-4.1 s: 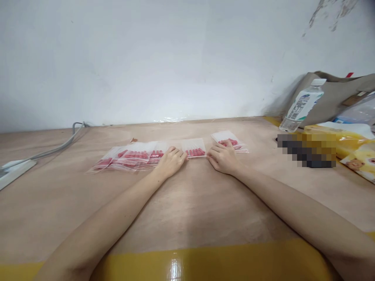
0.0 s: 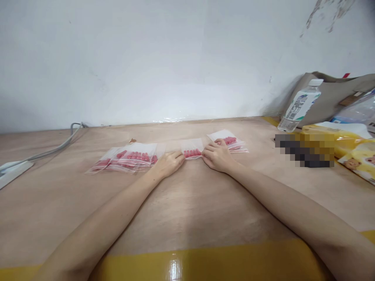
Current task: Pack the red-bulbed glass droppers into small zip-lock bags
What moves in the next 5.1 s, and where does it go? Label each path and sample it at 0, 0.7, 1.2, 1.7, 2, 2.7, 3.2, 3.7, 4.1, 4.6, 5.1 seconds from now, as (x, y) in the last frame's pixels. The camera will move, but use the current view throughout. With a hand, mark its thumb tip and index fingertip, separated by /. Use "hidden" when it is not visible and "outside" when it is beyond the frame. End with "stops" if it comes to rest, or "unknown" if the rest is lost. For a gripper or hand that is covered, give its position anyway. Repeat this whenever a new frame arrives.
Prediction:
zip-lock bag of red droppers: (192, 149) (192, 149) (190, 148) (190, 148) (191, 148) (190, 147) (192, 149) (192, 149) (191, 149) (214, 143) (222, 142)
zip-lock bag of red droppers: (139, 154) (139, 154) (139, 154) (139, 154) (139, 154) (139, 154) (139, 154) (139, 154) (139, 154) (142, 154) (185, 150)
left hand: (185, 159)/(183, 160) (189, 159)/(188, 160) (183, 159)/(182, 161) (190, 157)/(189, 159) (191, 156)/(190, 158) (196, 156)/(197, 156) (196, 156)/(197, 158) (192, 156)/(191, 158) (189, 160)/(187, 154) (148, 163)/(152, 157) (197, 163)/(195, 149)
right hand: (202, 155)/(203, 156) (193, 157)/(195, 159) (210, 154)/(209, 155) (201, 155)/(202, 156) (201, 155)/(202, 157) (199, 155)/(201, 156) (198, 156)/(199, 156) (202, 155)/(204, 156) (203, 154)/(202, 154) (230, 146)/(227, 146) (212, 161)/(212, 152)

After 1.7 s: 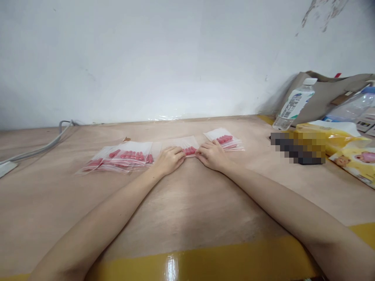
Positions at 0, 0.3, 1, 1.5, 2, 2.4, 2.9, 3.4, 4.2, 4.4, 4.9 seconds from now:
zip-lock bag of red droppers: (186, 147) (187, 147) (186, 146) (187, 148) (187, 148) (187, 148) (210, 141) (218, 141) stops
zip-lock bag of red droppers: (135, 152) (135, 152) (135, 152) (135, 152) (135, 152) (135, 152) (137, 153) (181, 149) stops
left hand: (186, 156)/(185, 158) (186, 155)/(186, 157) (192, 155)/(194, 155) (192, 155)/(194, 157) (188, 155)/(187, 157) (185, 159)/(183, 153) (142, 163)/(147, 156) (193, 162)/(192, 148) (187, 161)/(190, 157) (192, 158)/(193, 157) (194, 155)/(191, 159)
right hand: (198, 154)/(198, 155) (197, 154)/(198, 156) (195, 154)/(197, 155) (194, 155)/(195, 155) (198, 154)/(200, 155) (199, 153)/(198, 153) (226, 144)/(223, 145) (208, 159)/(209, 151) (197, 155)/(197, 158) stops

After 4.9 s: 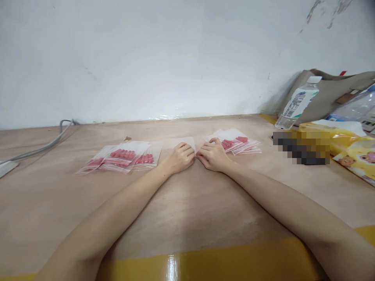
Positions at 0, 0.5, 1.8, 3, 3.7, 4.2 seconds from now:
zip-lock bag of red droppers: (182, 148) (184, 149) (221, 142) stops
zip-lock bag of red droppers: (147, 156) (147, 156) (154, 155) (181, 149) stops
left hand: (195, 155)/(193, 159) (179, 159)/(178, 160) (163, 163)/(164, 155) (180, 161)/(186, 155) (191, 159)/(192, 159) (194, 157)/(190, 160)
right hand: (198, 155)/(199, 157) (199, 154)/(201, 156) (234, 144)/(231, 142) (198, 154)/(197, 156) (196, 157)/(196, 158) (196, 157)/(198, 158)

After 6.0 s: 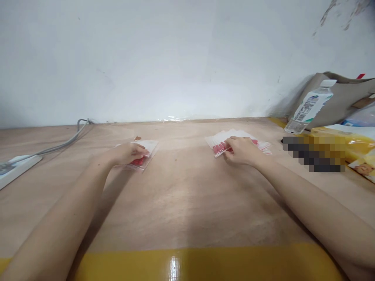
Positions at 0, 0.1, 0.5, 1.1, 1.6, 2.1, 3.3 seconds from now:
zip-lock bag of red droppers: hidden (147, 150) (182, 149) (188, 150) (189, 149) (191, 150) (208, 141)
right hand: (226, 150)/(228, 150) (218, 151)/(222, 149) (201, 163)/(197, 156) (202, 159)/(202, 161) (200, 160)/(200, 161) (204, 158)/(205, 161) (223, 141)/(217, 140)

